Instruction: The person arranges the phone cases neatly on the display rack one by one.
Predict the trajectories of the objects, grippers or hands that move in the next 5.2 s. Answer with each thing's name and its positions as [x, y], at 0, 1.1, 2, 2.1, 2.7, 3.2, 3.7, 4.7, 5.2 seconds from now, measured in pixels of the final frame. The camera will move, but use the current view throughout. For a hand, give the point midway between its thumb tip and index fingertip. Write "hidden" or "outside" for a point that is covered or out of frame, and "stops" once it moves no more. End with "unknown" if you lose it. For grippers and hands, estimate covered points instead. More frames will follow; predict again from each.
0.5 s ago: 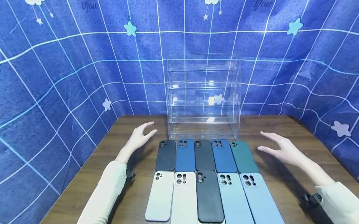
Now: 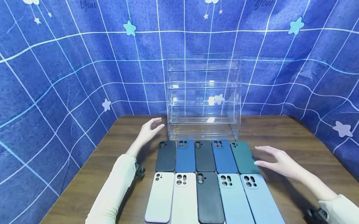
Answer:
light periwinkle blue phone case: [262, 200] [262, 200] [264, 202] [264, 202] [265, 203] [262, 191] [262, 187] [251, 152] [246, 127]
left hand: [158, 122] [166, 121] [166, 122] [166, 122] [166, 122] [166, 122] [165, 115] stops
right hand: [252, 154] [256, 177] [260, 182] [260, 182] [263, 185] [259, 170] [259, 164] [255, 131] [254, 108]

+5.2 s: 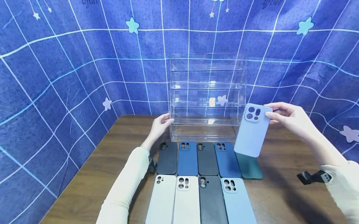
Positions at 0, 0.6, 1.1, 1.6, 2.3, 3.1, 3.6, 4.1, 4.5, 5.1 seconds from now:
light periwinkle blue phone case: [252, 131] [247, 110] [244, 87] [244, 69] [236, 51] [231, 41] [226, 49] [223, 48] stops
right hand: [261, 111] [256, 89] [255, 68] [257, 50] [247, 32] [242, 26] [235, 32] [228, 44] [228, 47] [227, 47]

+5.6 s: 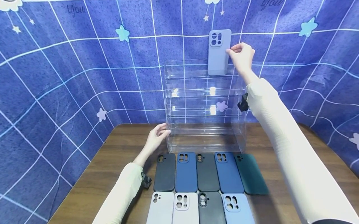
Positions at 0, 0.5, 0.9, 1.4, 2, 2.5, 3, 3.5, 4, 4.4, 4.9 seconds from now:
right hand: [225, 48] [223, 51] [222, 50] [222, 51] [220, 52] [220, 51] [223, 57] [228, 68] [228, 83] [231, 100] [234, 123]

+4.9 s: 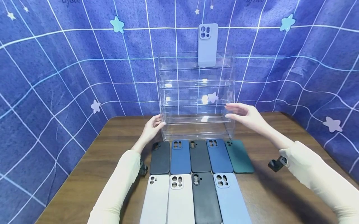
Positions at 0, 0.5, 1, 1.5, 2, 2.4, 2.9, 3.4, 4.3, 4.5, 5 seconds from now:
light sky blue phone case: [231, 199] [231, 199] [231, 199] [231, 199] [231, 199] [233, 203] [233, 203] [232, 203] [234, 203] [235, 201] [234, 190]
right hand: [223, 110] [218, 129] [219, 145] [223, 156] [224, 169] [225, 172] [228, 177] [229, 183] [235, 186] [234, 184] [230, 168]

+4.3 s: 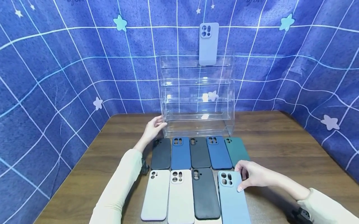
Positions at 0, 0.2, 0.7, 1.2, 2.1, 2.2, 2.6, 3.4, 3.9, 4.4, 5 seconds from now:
light sky blue phone case: [233, 198] [234, 196] [233, 186] [230, 177] [227, 171] [227, 171] [227, 172] [221, 145] [217, 127] [214, 112] [210, 93]
right hand: [234, 181] [233, 179] [229, 164] [230, 156] [229, 155] [229, 155] [229, 157] [226, 133] [223, 114] [221, 96] [216, 80]

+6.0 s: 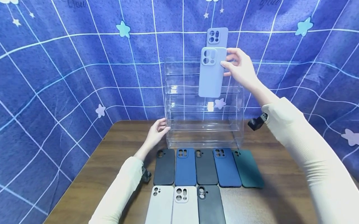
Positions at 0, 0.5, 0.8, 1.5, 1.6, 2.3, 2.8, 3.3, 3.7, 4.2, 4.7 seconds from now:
light sky blue phone case: [212, 73] [209, 56] [205, 49] [196, 42] [195, 43] [190, 51] stops
right hand: [219, 57] [217, 41] [212, 34] [203, 30] [201, 32] [195, 40] [191, 47] [192, 53] [199, 53] [210, 63] [217, 76]

